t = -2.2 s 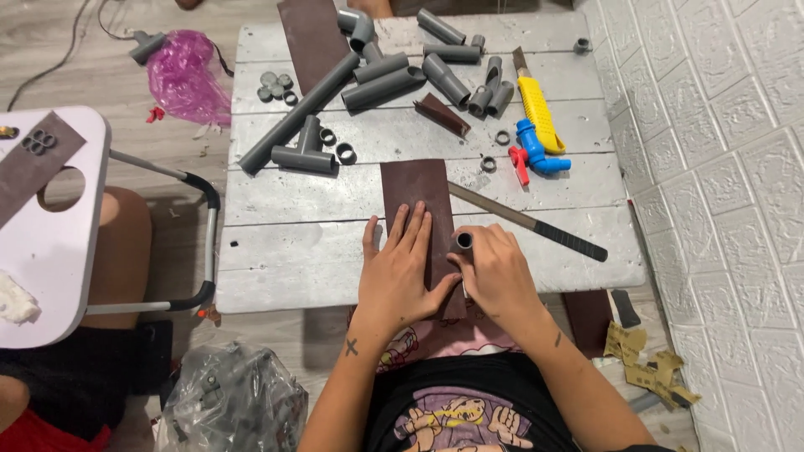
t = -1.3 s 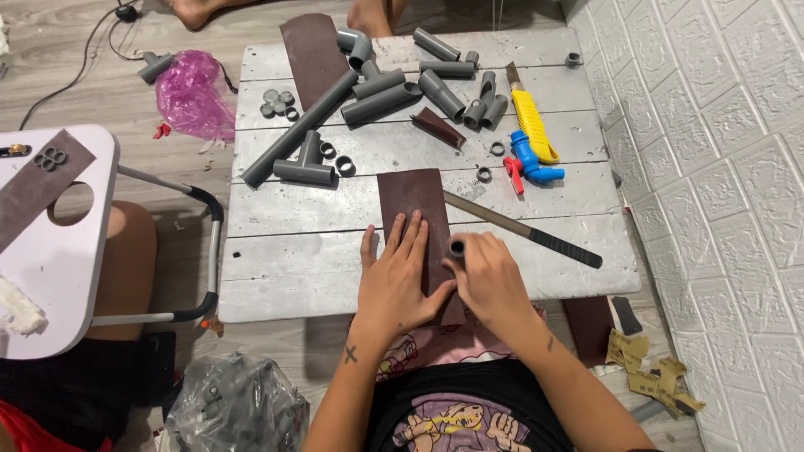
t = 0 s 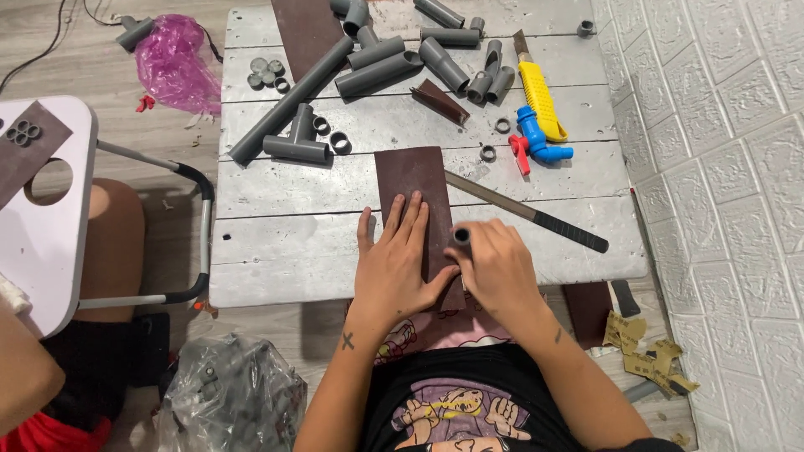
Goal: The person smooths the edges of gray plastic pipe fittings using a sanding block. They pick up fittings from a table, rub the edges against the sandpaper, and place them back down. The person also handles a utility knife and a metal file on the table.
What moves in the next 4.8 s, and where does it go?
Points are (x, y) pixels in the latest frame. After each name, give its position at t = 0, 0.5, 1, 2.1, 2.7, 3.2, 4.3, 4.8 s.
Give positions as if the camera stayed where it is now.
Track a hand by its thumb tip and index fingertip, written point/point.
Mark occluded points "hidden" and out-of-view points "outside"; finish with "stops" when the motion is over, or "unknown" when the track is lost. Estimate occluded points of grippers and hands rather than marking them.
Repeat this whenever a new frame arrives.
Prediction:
short gray plastic pipe: (460, 237) (458, 202) (456, 215) (452, 209) (454, 211) (445, 216) (445, 222) (440, 219)
left hand: (457, 269)/(421, 207) (469, 287)/(424, 211) stops
right hand: (447, 249)/(455, 230) (447, 220)/(450, 199) (448, 228)/(446, 213) (441, 223)/(442, 200) (444, 222)/(443, 191) (441, 222)/(433, 195) (439, 232)/(434, 198) (432, 230)/(427, 196)

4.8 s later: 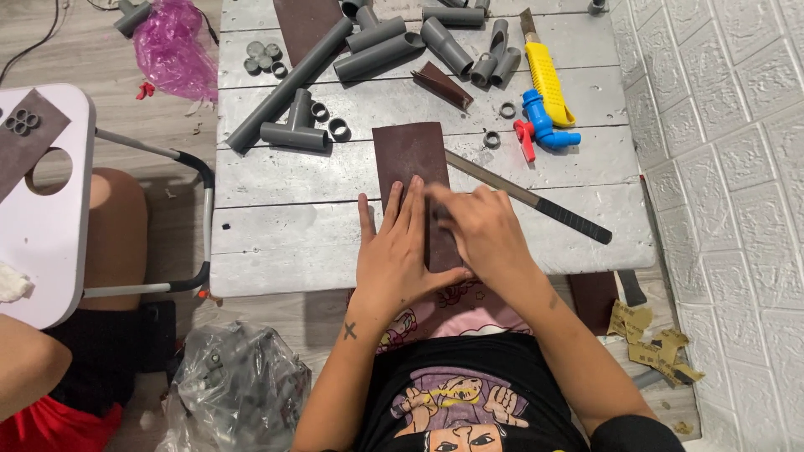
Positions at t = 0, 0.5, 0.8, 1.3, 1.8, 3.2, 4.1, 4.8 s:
short gray plastic pipe: (441, 211) (441, 206) (443, 218) (446, 216) (444, 224) (438, 213) (448, 210) (467, 258)
left hand: (470, 277)/(419, 186) (471, 278)/(415, 182) (471, 276)/(414, 181) (473, 275)/(415, 183) (469, 274)/(415, 181) (464, 274)/(415, 179) (472, 278)/(415, 181) (455, 286)/(460, 235)
right hand: (434, 222)/(428, 187) (438, 216)/(430, 188) (444, 225)/(431, 199) (445, 222)/(432, 196) (443, 229)/(427, 200) (436, 222)/(422, 190) (443, 212)/(437, 189) (475, 269)/(463, 233)

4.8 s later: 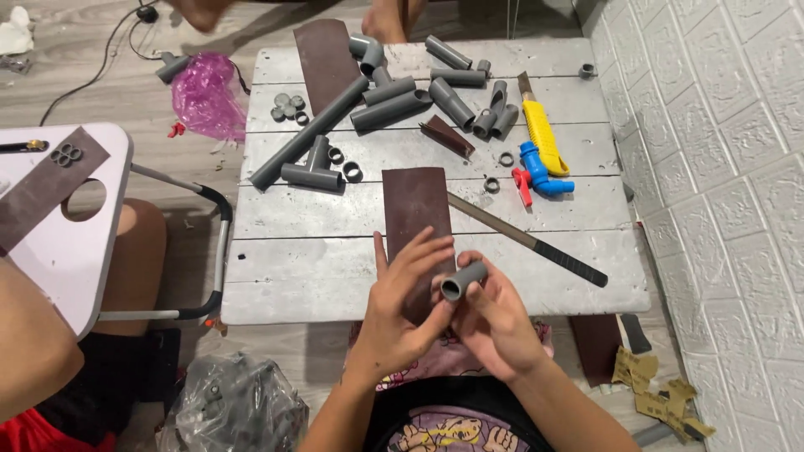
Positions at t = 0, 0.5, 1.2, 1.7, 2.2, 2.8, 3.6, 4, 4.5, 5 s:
short gray plastic pipe: (464, 280) (413, 254) (418, 126) (420, 130) (425, 134) (422, 140) (433, 138) (428, 131) (465, 111) (472, 109)
small folded sandpaper piece: (447, 137) (447, 137) (455, 109) (442, 123) (445, 131) stops
left hand: (452, 305)/(456, 257) (408, 254)/(423, 241) (410, 117)/(425, 119) (410, 123)/(428, 120) (413, 126)/(432, 121) (412, 131)/(437, 134) (425, 131)/(427, 115) (422, 120)/(418, 108) (445, 146)/(435, 105) (413, 141)/(420, 135)
right hand: (470, 289)/(461, 258) (461, 282)/(459, 247) (454, 139)/(465, 135) (442, 145)/(454, 137) (438, 136)/(430, 112) (440, 130)/(447, 120) (443, 124)/(445, 120) (436, 137)/(450, 102) (461, 116)/(459, 108) (462, 112)/(466, 97)

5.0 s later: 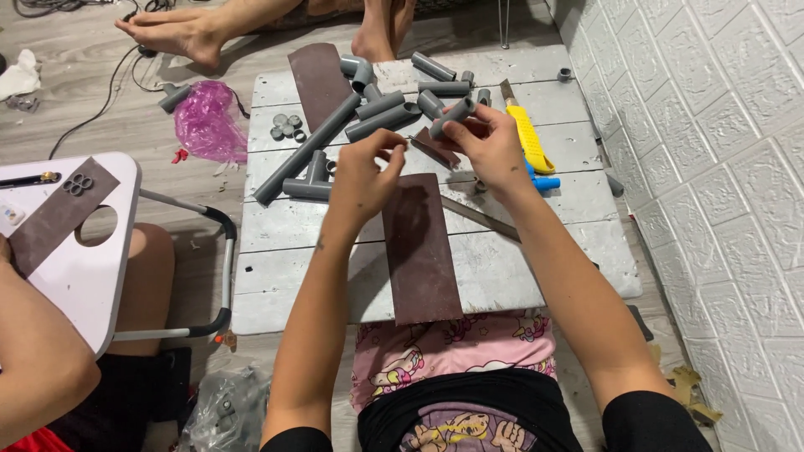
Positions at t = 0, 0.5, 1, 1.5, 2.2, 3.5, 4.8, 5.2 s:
short gray plastic pipe: (452, 118) (453, 244) (447, 252) (445, 257) (442, 229) (448, 259) (454, 265) (437, 206)
left hand: (401, 150)/(407, 144) (419, 274)/(418, 225) (449, 291)/(418, 241) (450, 293)/(418, 242) (450, 291)/(420, 241) (451, 302)/(418, 256) (454, 299)/(421, 249) (454, 297)/(421, 248)
right hand: (444, 120)/(446, 107) (454, 253)/(440, 238) (443, 258)/(432, 237) (442, 261)/(429, 240) (439, 233)/(432, 216) (452, 274)/(440, 245) (452, 275)/(448, 257) (435, 218)/(434, 197)

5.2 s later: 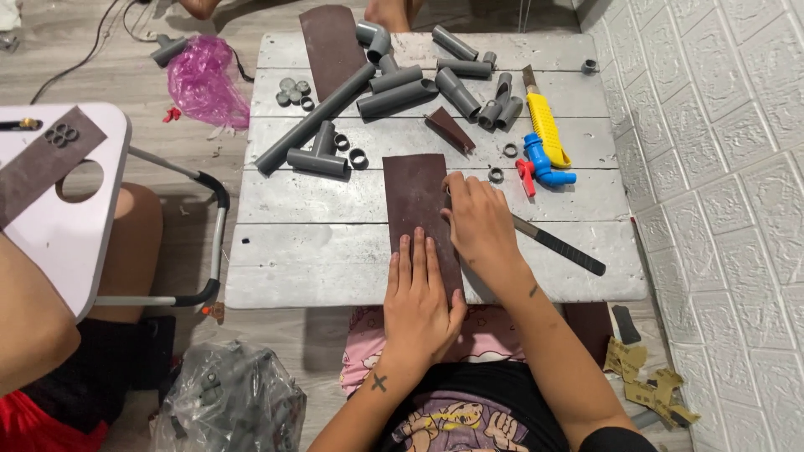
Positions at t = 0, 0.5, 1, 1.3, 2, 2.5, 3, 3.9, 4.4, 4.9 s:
short gray plastic pipe: (448, 197) (464, 276) (453, 264) (445, 242) (452, 254) (431, 206) hidden hidden hidden hidden
long brown sandpaper sheet: (421, 229) (412, 218) stops
left hand: (458, 293)/(429, 240) (445, 276)/(415, 229) (440, 281)/(414, 221) (439, 281)/(417, 222) (444, 283)/(414, 224) stops
right hand: (446, 209)/(447, 188) (460, 282)/(464, 266) (454, 270)/(450, 255) (447, 250)/(441, 235) (455, 266)/(449, 235) (435, 222)/(431, 186) (435, 224)/(434, 192) (445, 206)/(434, 184) (443, 203)/(436, 181) (435, 191)/(432, 174)

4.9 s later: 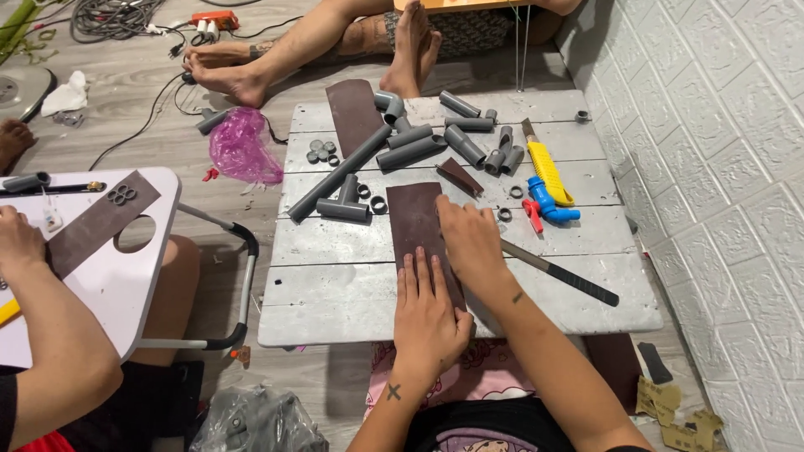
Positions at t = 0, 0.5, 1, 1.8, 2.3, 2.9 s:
short gray plastic pipe: hidden (492, 254) (473, 258) (475, 242) (475, 242) (469, 233)
left hand: (461, 309)/(431, 260) (473, 302)/(455, 262) (371, 281)/(373, 233) (326, 252)/(337, 209) (414, 352)/(408, 269) (413, 275)/(410, 235)
right hand: (449, 226)/(446, 211) (477, 280)/(492, 237) (465, 284)/(466, 247) (402, 305)/(385, 295) (387, 278)/(365, 243) (463, 241)/(453, 205)

